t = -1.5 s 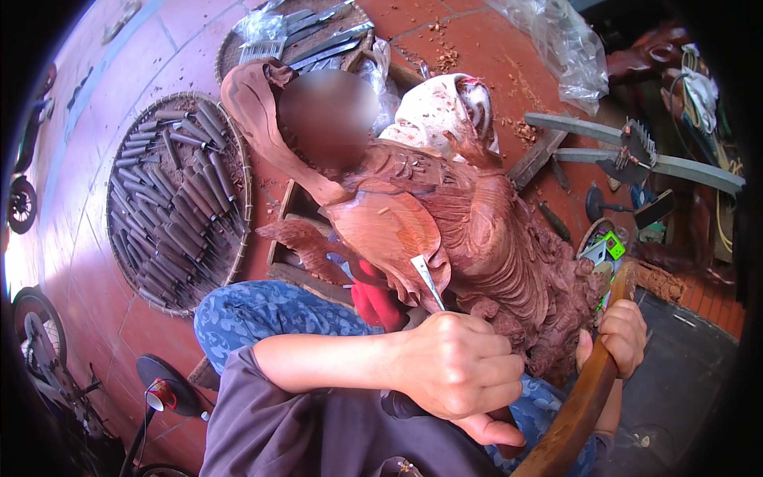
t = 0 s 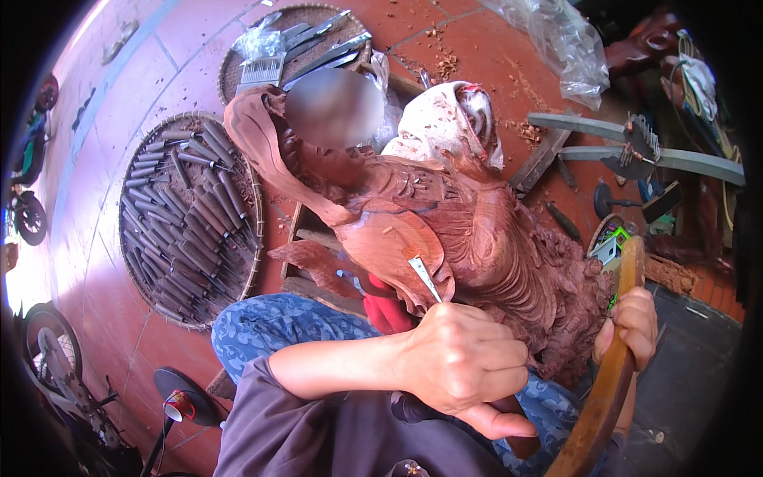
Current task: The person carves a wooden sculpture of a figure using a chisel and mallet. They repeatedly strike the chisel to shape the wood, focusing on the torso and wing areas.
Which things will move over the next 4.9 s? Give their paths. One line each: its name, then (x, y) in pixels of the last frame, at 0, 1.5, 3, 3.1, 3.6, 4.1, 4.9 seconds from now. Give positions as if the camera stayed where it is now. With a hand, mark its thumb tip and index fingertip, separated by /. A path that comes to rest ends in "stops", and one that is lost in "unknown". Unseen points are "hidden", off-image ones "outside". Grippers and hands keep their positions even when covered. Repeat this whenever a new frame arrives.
steel chisel with dark wooden handle: (433, 290) (432, 275) (439, 287) (437, 282) (433, 273) (431, 265) (427, 253)
long wooden mallet stick: (612, 376) (627, 352) (620, 361) (620, 360) (616, 353) (622, 346) (628, 326)
left hand: (519, 430)/(490, 379) (551, 389)/(502, 353) (550, 395)/(508, 363) (552, 392)/(507, 360) (562, 383)/(515, 348) (567, 368)/(521, 336) (574, 331)/(522, 312)
right hand: (604, 317)/(627, 330) (620, 286)/(638, 301) (605, 296)/(624, 309) (604, 302)/(623, 314) (607, 283)/(622, 297) (607, 275)/(625, 285) (601, 261)/(618, 269)

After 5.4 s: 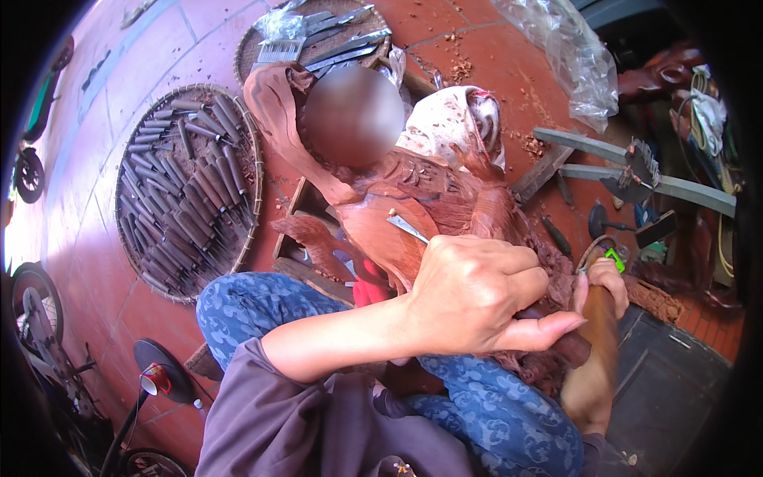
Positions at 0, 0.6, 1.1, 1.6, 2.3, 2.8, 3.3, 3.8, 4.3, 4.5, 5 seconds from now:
steel chisel with dark wooden handle: (420, 236) (442, 298) (436, 305) (452, 315) (438, 289) (435, 280) (382, 338) (443, 307) (447, 297) (445, 291) (443, 284)
long wooden mallet stick: (597, 336) (580, 379) (572, 388) (532, 417) (502, 428) (511, 427) (573, 406) (592, 383) (586, 388) (587, 384) (598, 377)
left hand: (561, 321)/(508, 300) (520, 414)/(490, 378) (517, 425)/(484, 385) (439, 439)/(442, 403) (424, 418)/(427, 385) (435, 412)/(429, 376) (477, 435)/(490, 389) (494, 442)/(509, 395) (495, 437)/(503, 388) (496, 434)/(506, 383) (499, 427)/(506, 376)
right hand: (583, 273)/(597, 281) (567, 326)/(595, 334) (573, 332)/(596, 343) (514, 384)/(553, 388) (507, 389)/(535, 407) (535, 377)/(550, 402) (583, 346)/(605, 369) (595, 304)/(606, 326) (591, 320)/(602, 344) (591, 319)/(604, 343) (603, 311)/(615, 329)

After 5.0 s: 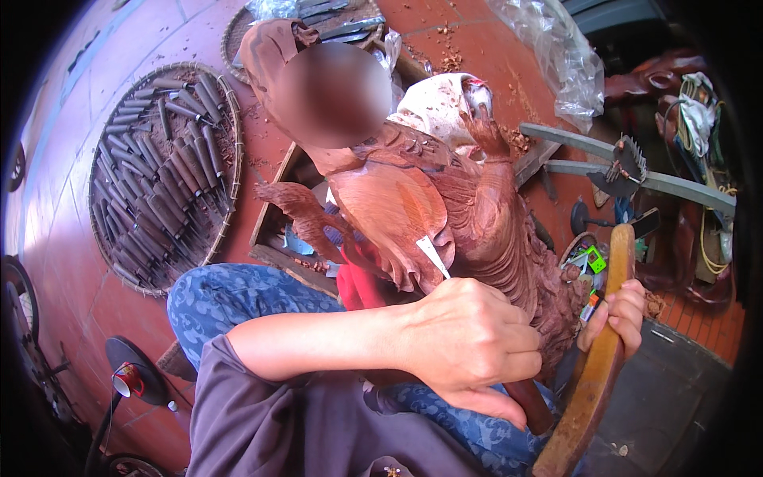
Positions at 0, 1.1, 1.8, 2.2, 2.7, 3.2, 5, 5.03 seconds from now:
steel chisel with dark wooden handle: (442, 268) (432, 249) (416, 238) (429, 275) (444, 275) (442, 267) (422, 243) (409, 233)
long wooden mallet stick: (600, 364) (594, 348) (587, 342) (599, 354) (599, 369) (596, 372) (586, 345) (588, 341)
left hand: (508, 420)/(514, 365) (511, 404)/(513, 350) (513, 400)/(513, 340) (511, 415)/(508, 362) (513, 420)/(509, 370) (515, 418)/(513, 364) (526, 395)/(502, 337) (527, 393)/(500, 336)
right hand: (601, 298)/(615, 315) (596, 277)/(610, 290) (587, 273)/(600, 285) (588, 281)/(603, 296) (585, 318)/(606, 337) (587, 316)/(606, 337) (588, 279)/(601, 292) (586, 276)/(599, 288)

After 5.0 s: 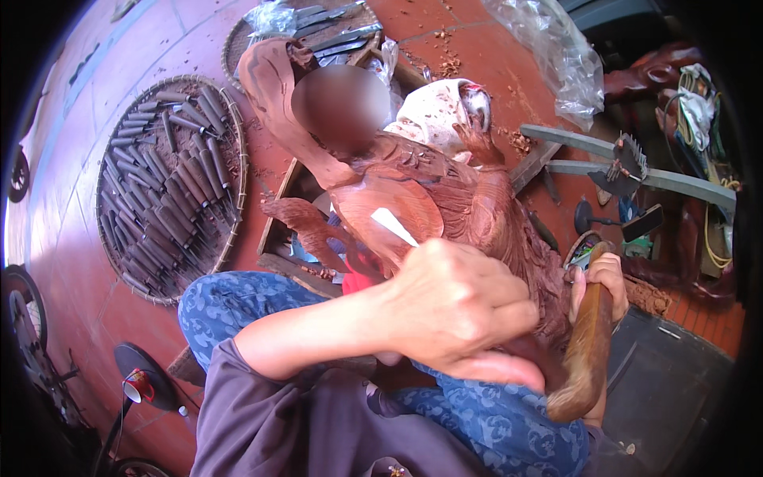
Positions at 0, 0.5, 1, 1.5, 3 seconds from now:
steel chisel with dark wooden handle: (409, 238) (433, 252) (430, 242) (424, 235) (457, 317)
long wooden mallet stick: (589, 337) (598, 357) (601, 347) (606, 335) (598, 353)
left hand: (526, 389)/(498, 335) (527, 400)/(508, 341) (537, 390)/(512, 330) (542, 379)/(512, 323) (519, 427)/(533, 388)
right hand: (587, 274)/(599, 285) (588, 290)/(603, 305) (589, 276)/(606, 288) (590, 265)/(603, 277) (571, 299)/(608, 291)

